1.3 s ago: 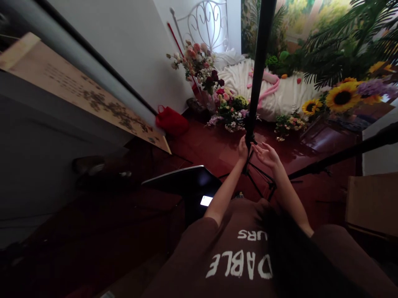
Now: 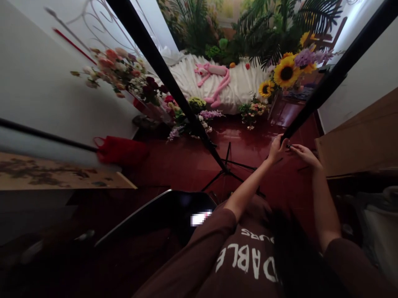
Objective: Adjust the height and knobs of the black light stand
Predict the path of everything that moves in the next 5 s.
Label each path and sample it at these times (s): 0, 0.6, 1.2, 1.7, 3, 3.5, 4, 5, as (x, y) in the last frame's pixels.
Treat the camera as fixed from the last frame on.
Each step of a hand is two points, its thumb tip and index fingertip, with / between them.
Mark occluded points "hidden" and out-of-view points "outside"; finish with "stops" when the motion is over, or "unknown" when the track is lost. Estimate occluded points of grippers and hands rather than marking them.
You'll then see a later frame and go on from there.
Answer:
black light stand: (287, 137) (288, 136) (293, 136) (314, 137) (294, 140) (293, 139) (292, 139) (281, 142)
left hand: (287, 138)/(287, 135) (285, 140)/(285, 138) (285, 141)/(285, 140) (285, 141)/(284, 141) (286, 143)/(283, 140) (286, 143)/(283, 140) (285, 146)/(282, 140) (202, 137)/(208, 136)
right hand: (289, 147)/(289, 147) (288, 148)/(290, 147) (291, 151)/(288, 151) (301, 95)/(336, 58) (292, 152)/(294, 141) (291, 146)/(289, 151) (292, 144)/(290, 151) (220, 142)/(218, 153)

